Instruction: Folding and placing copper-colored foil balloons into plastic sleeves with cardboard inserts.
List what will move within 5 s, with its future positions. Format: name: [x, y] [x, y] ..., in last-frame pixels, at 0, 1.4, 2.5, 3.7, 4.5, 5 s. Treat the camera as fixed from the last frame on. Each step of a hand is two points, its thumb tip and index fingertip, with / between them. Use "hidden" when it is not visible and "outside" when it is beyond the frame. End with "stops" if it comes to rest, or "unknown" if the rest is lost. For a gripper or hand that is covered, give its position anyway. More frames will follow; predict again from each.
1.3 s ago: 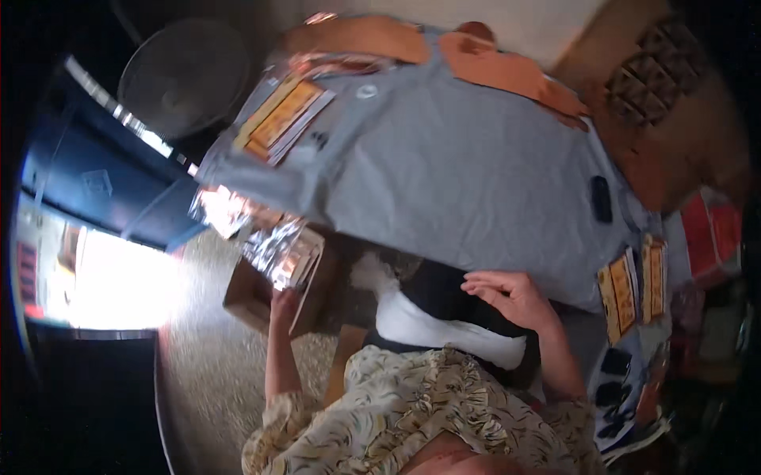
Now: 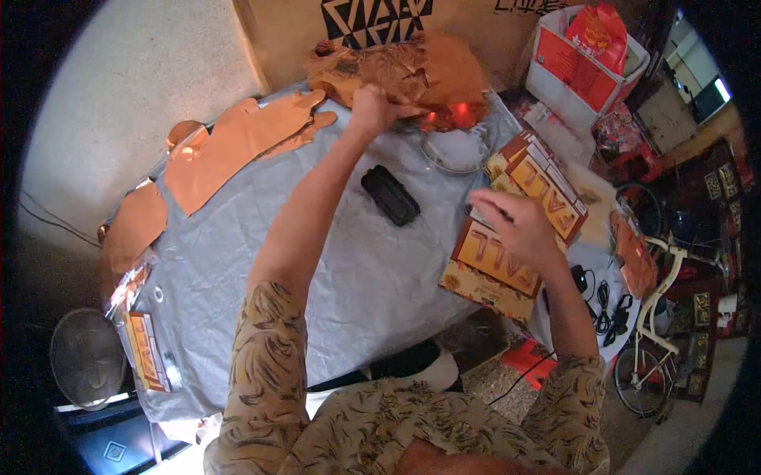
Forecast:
copper foil letter A balloon: [410, 81] [229, 308] [283, 317] [369, 106] [322, 120] [323, 134]
left hand: [404, 108]/[396, 105] [262, 343]/[259, 331] [200, 262]/[177, 251] [155, 379]/[202, 394] unknown
right hand: [476, 207]/[471, 194] [382, 117]/[376, 94] [305, 196]/[302, 160] [384, 31]/[373, 30] [372, 110]/[369, 82] [329, 199]/[332, 162]

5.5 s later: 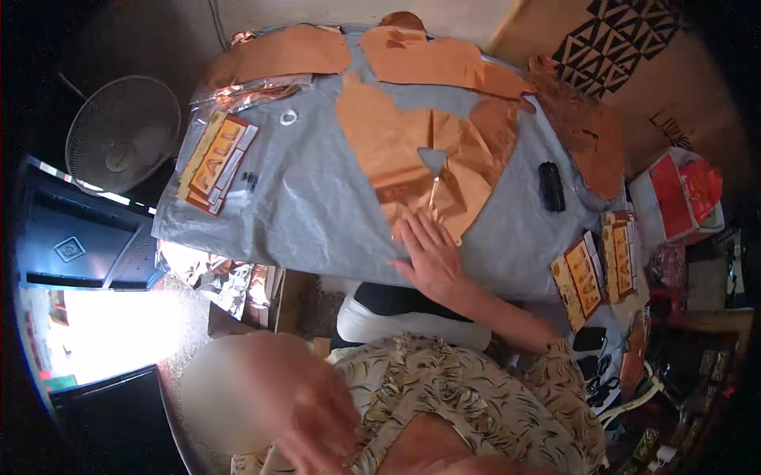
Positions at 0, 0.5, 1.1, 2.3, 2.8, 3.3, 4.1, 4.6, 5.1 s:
copper foil letter A balloon: [426, 169] [424, 162] [405, 190] [446, 155] stops
copper foil letter F balloon: [434, 62] [434, 62] [434, 62] [387, 52] [385, 153] stops
copper foil letter L balloon: [283, 55] [283, 55] [283, 55] [283, 55] [283, 55] [276, 50] [280, 47] [268, 29] [197, 21]
left hand: [309, 472]/[345, 474] [319, 105]/[321, 97] [292, 77]/[289, 73] [325, 96]/[327, 65] [303, 70]/[304, 64] [307, 64]/[305, 63] [304, 54]/[288, 60] [273, 17]/[271, 21] outside
right hand: [397, 259]/[407, 216] [405, 208]/[410, 171] [389, 140]/[388, 100] [455, 63]/[446, 47] [405, 244]/[411, 219] [393, 150]/[395, 124] [338, 55]/[325, 38] [302, 74]/[302, 54] [312, 62]/[318, 33]

